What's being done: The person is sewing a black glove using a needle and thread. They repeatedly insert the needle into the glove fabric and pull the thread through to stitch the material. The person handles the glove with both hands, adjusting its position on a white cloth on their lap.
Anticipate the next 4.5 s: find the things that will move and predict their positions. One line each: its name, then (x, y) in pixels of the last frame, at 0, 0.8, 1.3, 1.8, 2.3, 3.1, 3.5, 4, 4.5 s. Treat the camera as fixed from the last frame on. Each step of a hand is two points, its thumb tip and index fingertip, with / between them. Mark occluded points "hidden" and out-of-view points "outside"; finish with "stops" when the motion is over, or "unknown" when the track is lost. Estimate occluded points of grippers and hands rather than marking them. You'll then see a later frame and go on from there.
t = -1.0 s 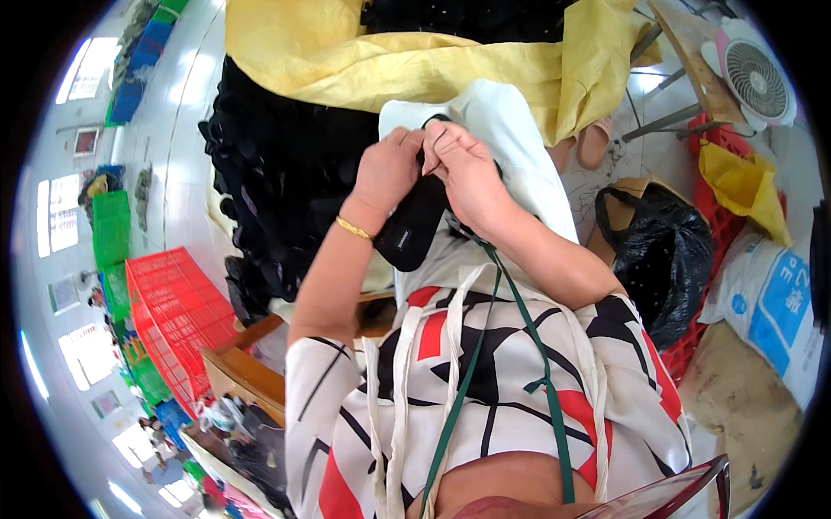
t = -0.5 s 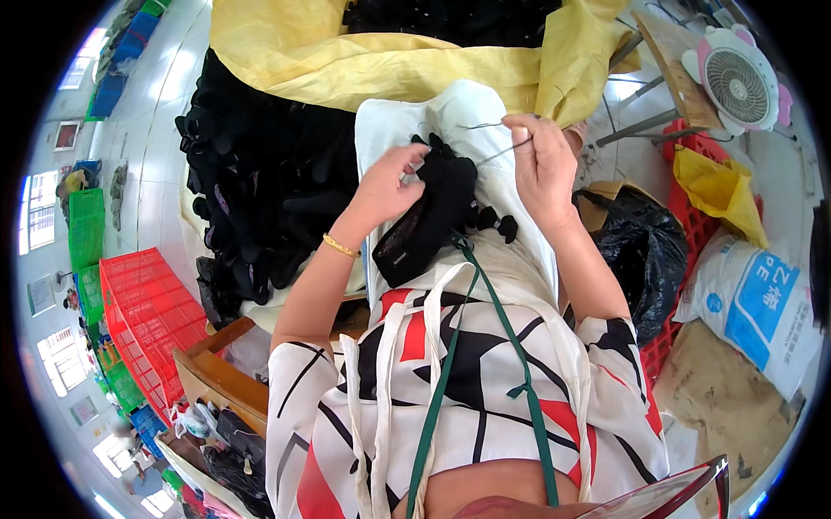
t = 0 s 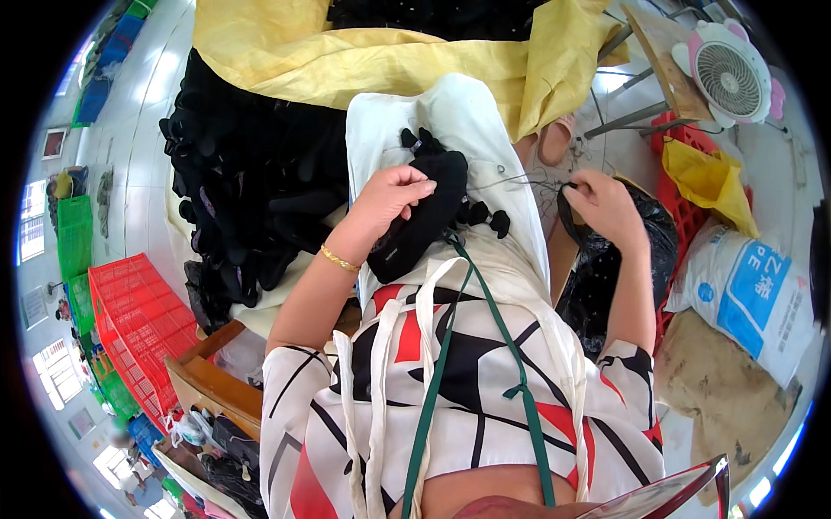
sewing needle with black thread: (566, 183) (419, 180) (630, 145) (675, 193) (713, 215) (455, 175) (427, 179) (424, 175) (427, 171)
left hand: (431, 184)/(430, 188) (413, 184)/(412, 192) (406, 177)/(408, 184) (428, 184)/(421, 179) (430, 179)/(423, 175) (419, 179)/(422, 186) (418, 180)/(419, 182) (427, 181)/(429, 186) (430, 180)/(432, 183)
right hand: (574, 191)/(578, 181) (434, 179)/(432, 175) (641, 148)/(646, 150) (690, 190)/(684, 193) (722, 213)/(726, 214) (457, 183)/(457, 175) (443, 178)/(440, 172) (430, 177)/(430, 172) (432, 165)/(431, 162)

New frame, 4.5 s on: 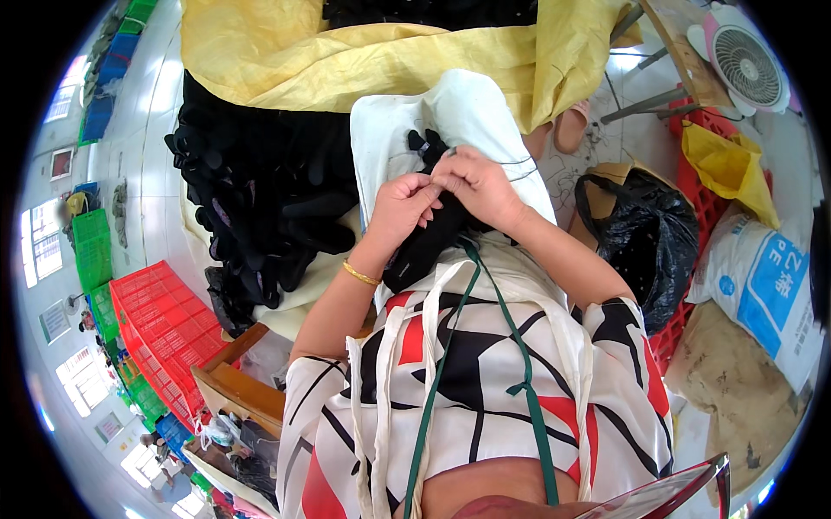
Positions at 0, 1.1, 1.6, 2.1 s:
black glove: (430, 235) (422, 216) (433, 219) (430, 221)
sewing needle with black thread: (434, 180) (733, 139) (754, 156) hidden
left hand: (439, 186)/(442, 188) (421, 175)/(421, 178) (437, 180)/(429, 180) (432, 177)/(427, 175)
right hand: (439, 174)/(437, 170) (746, 139)/(742, 141) (773, 155)/(766, 158) unknown

